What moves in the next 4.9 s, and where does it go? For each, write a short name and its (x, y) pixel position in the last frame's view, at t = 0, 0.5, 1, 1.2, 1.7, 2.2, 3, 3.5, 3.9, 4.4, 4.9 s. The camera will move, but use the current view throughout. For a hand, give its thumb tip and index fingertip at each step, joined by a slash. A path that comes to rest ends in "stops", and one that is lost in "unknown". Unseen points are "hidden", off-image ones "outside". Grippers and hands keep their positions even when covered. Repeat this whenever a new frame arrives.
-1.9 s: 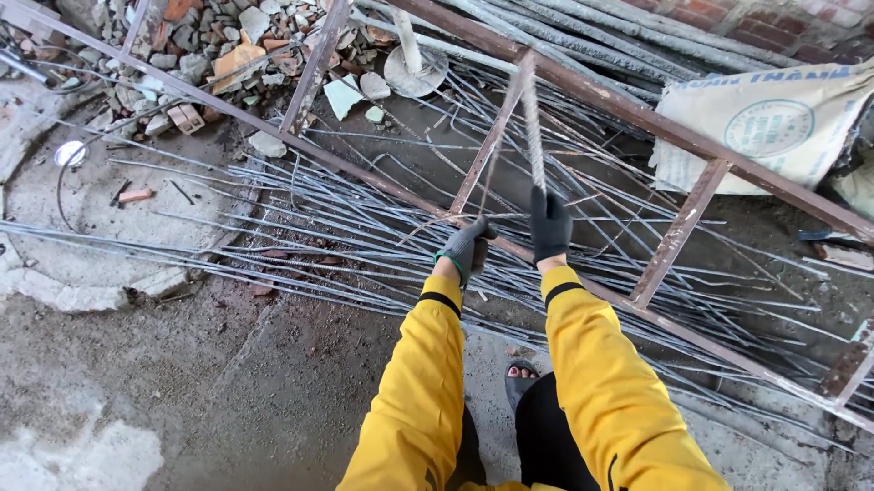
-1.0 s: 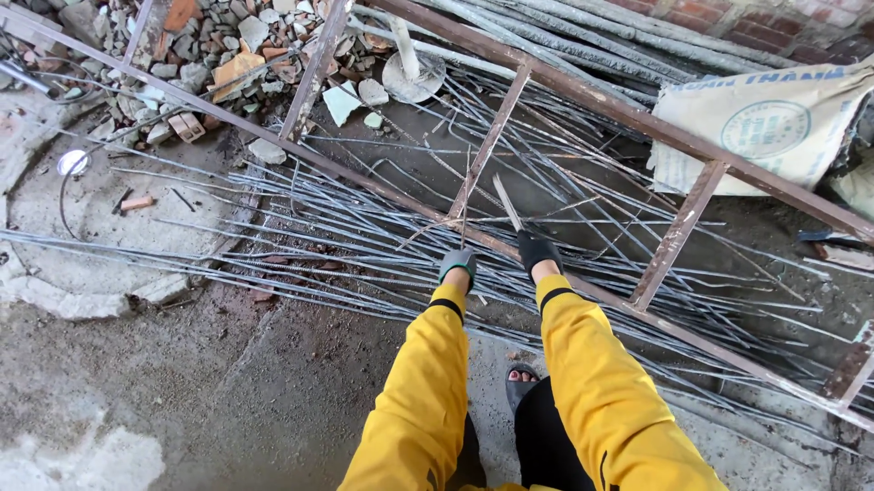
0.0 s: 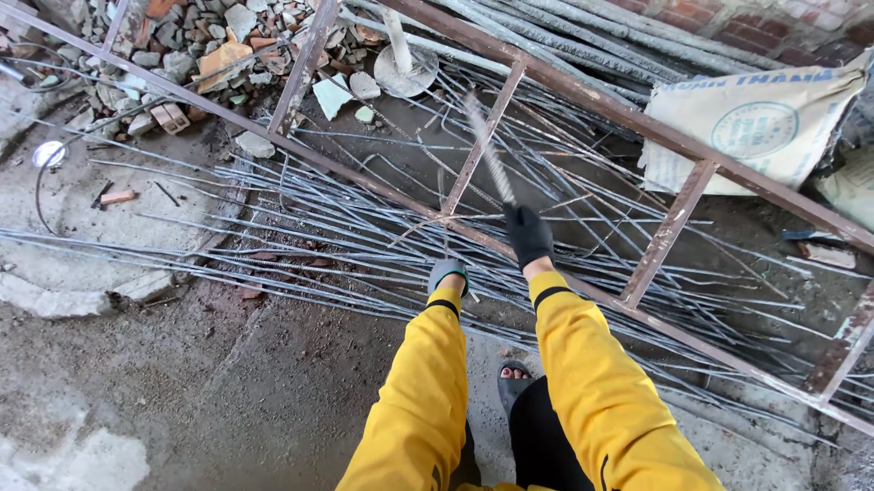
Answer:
short thick ribbed steel bar: (492, 161) (434, 189) (462, 164) (462, 197) (475, 241) (458, 229) (454, 203) (448, 216) (463, 236) (444, 225) (448, 209)
thin straight rusty rod: (444, 221) (439, 222) (446, 218) (438, 231) (416, 244) (421, 224) (455, 212) (441, 211) (437, 215) (431, 216) (432, 238)
left hand: (452, 256)/(454, 268) (438, 269)/(437, 279) (436, 275)/(434, 282) (430, 271)/(428, 276) (392, 273)/(387, 285) (394, 256)/(389, 281) (439, 252)/(433, 264) (424, 262)/(421, 272) (416, 259)/(416, 271) (420, 266)/(416, 276) (425, 266)/(429, 279)
right hand: (503, 205)/(510, 217) (469, 225)/(481, 228) (478, 205)/(487, 217) (481, 223)/(488, 234) (483, 269)/(489, 277) (471, 254)/(475, 270) (473, 241)/(476, 250) (466, 244)/(469, 255) (471, 262)/(473, 278) (464, 257)/(471, 267) (466, 244)/(472, 255)

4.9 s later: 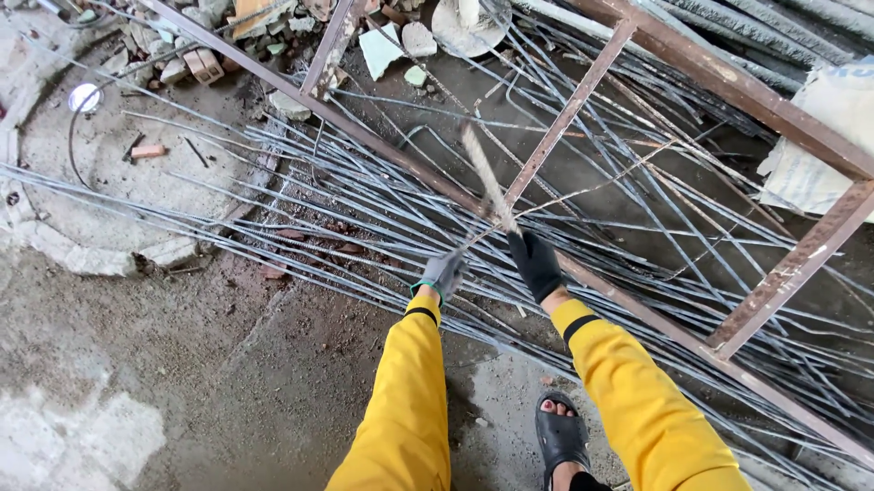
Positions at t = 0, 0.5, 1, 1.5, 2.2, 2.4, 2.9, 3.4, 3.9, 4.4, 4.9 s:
short thick ribbed steel bar: (493, 188) (521, 171) (502, 193) (492, 213) (493, 203) (498, 164) (503, 203) (494, 215) (488, 217) (496, 165) (504, 156)
thin straight rusty rod: (471, 218) (495, 196) (493, 199) (488, 202) (482, 196) (476, 190) (498, 197) (489, 183) (485, 190) (487, 187) (491, 180)
left hand: (459, 249)/(463, 263) (461, 250)/(457, 257) (465, 255)/(461, 259) (467, 253)/(458, 252) (457, 248)/(456, 255) (463, 242)/(464, 247) (479, 249)/(474, 255) (481, 248)/(475, 252) (468, 246)/(468, 255) (491, 239)/(485, 230) (472, 237)/(467, 249)
right hand: (509, 231)/(514, 242) (530, 229)/(526, 251) (515, 236)/(511, 259) (506, 249)/(509, 269) (508, 260)/(507, 256) (511, 225)/(513, 240) (518, 240)/(519, 263) (511, 243)/(514, 258) (501, 248)/(504, 265) (500, 217)/(498, 235) (511, 217)/(507, 238)

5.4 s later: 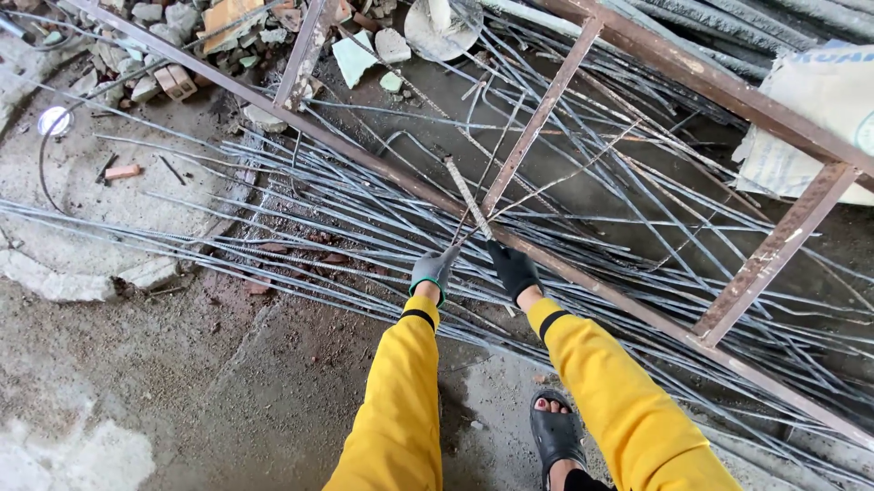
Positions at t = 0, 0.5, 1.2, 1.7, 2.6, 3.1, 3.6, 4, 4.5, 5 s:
short thick ribbed steel bar: (474, 209) (479, 210) (487, 208) (478, 182) (471, 229) (485, 203) (493, 173) (481, 229) (509, 185) (488, 181)
thin straight rusty rod: (481, 184) (479, 186) (468, 181) (463, 175) (488, 182) (462, 183) (474, 207) (465, 184) (468, 185) (464, 200)
left hand: (459, 247)/(447, 257) (456, 239)/(450, 248) (460, 246)/(451, 248) (456, 233)/(462, 246) (460, 248)/(455, 254) (460, 237)/(452, 249) (459, 236)/(456, 248) (464, 244)/(469, 262) (459, 257)/(457, 259) (470, 263)/(463, 269)
right hand: (487, 241)/(493, 258) (489, 248)/(490, 267) (502, 247)/(502, 277) (501, 232)/(502, 245) (476, 273)/(481, 286) (497, 246)/(503, 255) (505, 225)/(506, 248) (498, 263)/(504, 265) (509, 233)/(508, 254) (499, 233)/(503, 253)

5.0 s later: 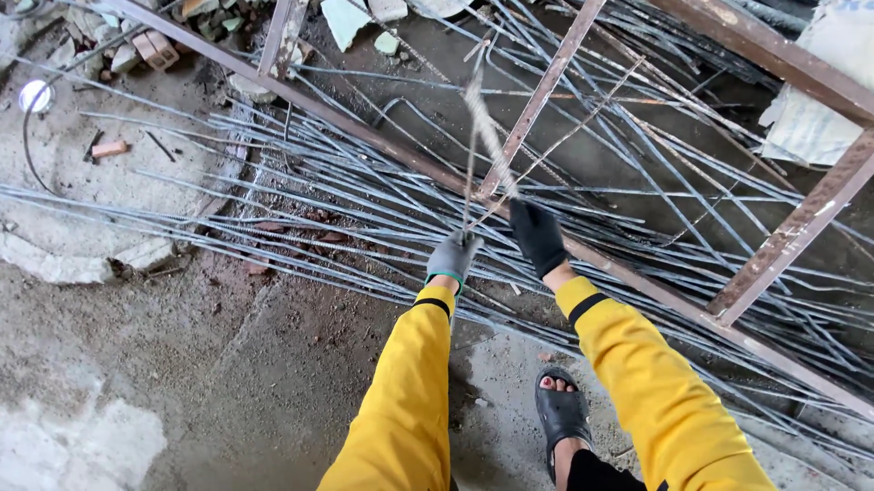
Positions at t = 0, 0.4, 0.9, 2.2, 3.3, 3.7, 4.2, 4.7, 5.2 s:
short thick ribbed steel bar: (494, 150) (487, 199) (482, 154) (485, 175) (478, 192) (501, 173) (481, 198) (471, 169) (491, 200)
thin straight rusty rod: (470, 170) (490, 170) (478, 161) (463, 153) (468, 195) (488, 209) (478, 176) (478, 173) (490, 159)
left hand: (476, 238)/(470, 244) (466, 250)/(462, 252) (471, 220)/(471, 227) (491, 226)/(486, 232) (488, 212)/(487, 218) (501, 256)/(499, 261) (484, 239)/(482, 242) (482, 237)/(478, 241) (472, 234)/(453, 211)
right hand: (507, 206)/(512, 226) (512, 229)/(526, 246) (506, 208)/(506, 216) (510, 210)/(510, 229) (504, 226)/(500, 226) (527, 212)/(526, 222) (502, 235)/(512, 245) (498, 218)/(507, 234) (508, 241)/(509, 244)

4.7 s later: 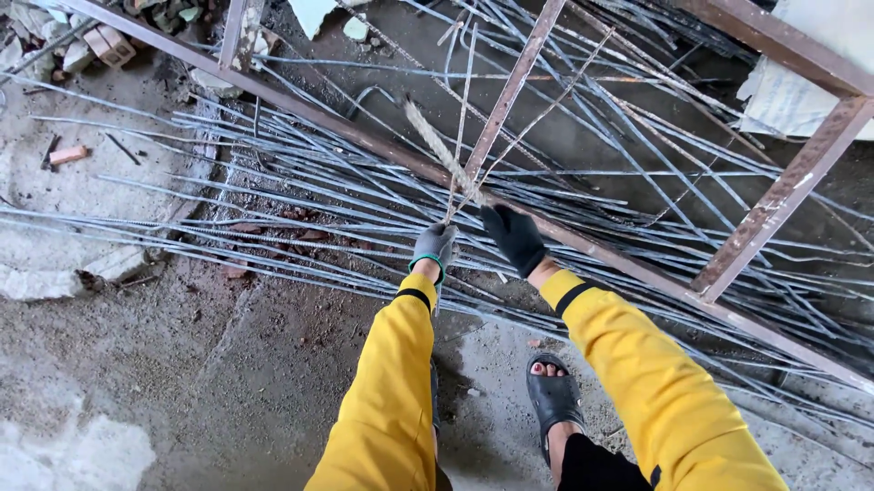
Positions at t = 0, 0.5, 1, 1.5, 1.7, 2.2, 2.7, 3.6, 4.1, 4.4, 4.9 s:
short thick ribbed steel bar: (448, 160) (470, 190) (544, 163) (546, 163) (608, 133) (547, 166) (528, 212) (566, 184) (594, 200) (576, 163) (561, 177)
thin straight rusty rod: (456, 164) (468, 148) (449, 169) (475, 165) (469, 166) (462, 166) (460, 164) (536, 165) (510, 193) (542, 138) (568, 175)
thin bent rusty rod: (529, 130) (529, 130) (560, 142) (574, 164) (527, 189) (575, 160) (571, 157) (606, 143) (616, 170) (627, 151) (622, 169)
left hand: (462, 228)/(459, 232) (452, 225)/(432, 203) (480, 225)/(469, 220) (489, 227)/(483, 226) (487, 224)/(481, 222) (479, 227)/(474, 221) (476, 224)/(472, 214) (516, 233)/(516, 212) (539, 227)/(536, 240) (534, 217)/(526, 214) (542, 230)/(529, 229)
right hand: (477, 209)/(487, 224) (489, 231)/(489, 234) (538, 216)/(527, 243) (540, 221)/(525, 246) (562, 206)/(537, 230) (535, 219)/(520, 241) (515, 246)/(510, 270) (544, 223)/(538, 239) (559, 225)/(568, 243) (548, 219)/(549, 227) (542, 213)/(542, 211)

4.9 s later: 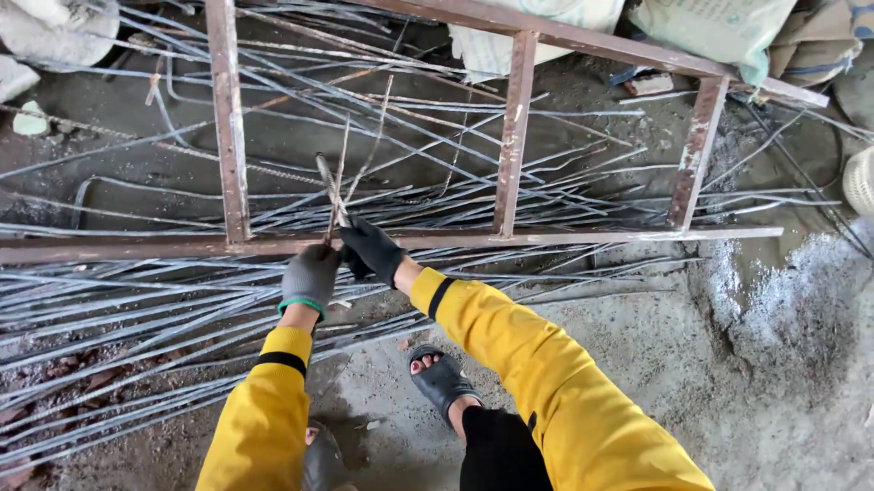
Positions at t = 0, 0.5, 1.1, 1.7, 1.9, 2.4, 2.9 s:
short thick ribbed steel bar: (335, 195) (313, 196) (309, 195) (294, 212) (287, 219) (265, 245) (265, 245)
thin straight rusty rod: (337, 191) (298, 195) (306, 308) hidden hidden hidden hidden
thin bent rusty rod: (363, 170) (336, 186) (340, 145) hidden hidden hidden hidden
left hand: (342, 251)/(335, 255) (304, 247)/(296, 258) (292, 254)/(296, 244) (198, 271)/(220, 262) (106, 305)/(143, 286) (39, 371)/(47, 363) (108, 318)/(111, 332)
right hand: (336, 235)/(337, 232) (330, 246)/(328, 249) (316, 289)/(311, 284) (155, 211)/(173, 233) (137, 252)/(150, 269) (274, 103)/(285, 117) (261, 127)/(269, 135)

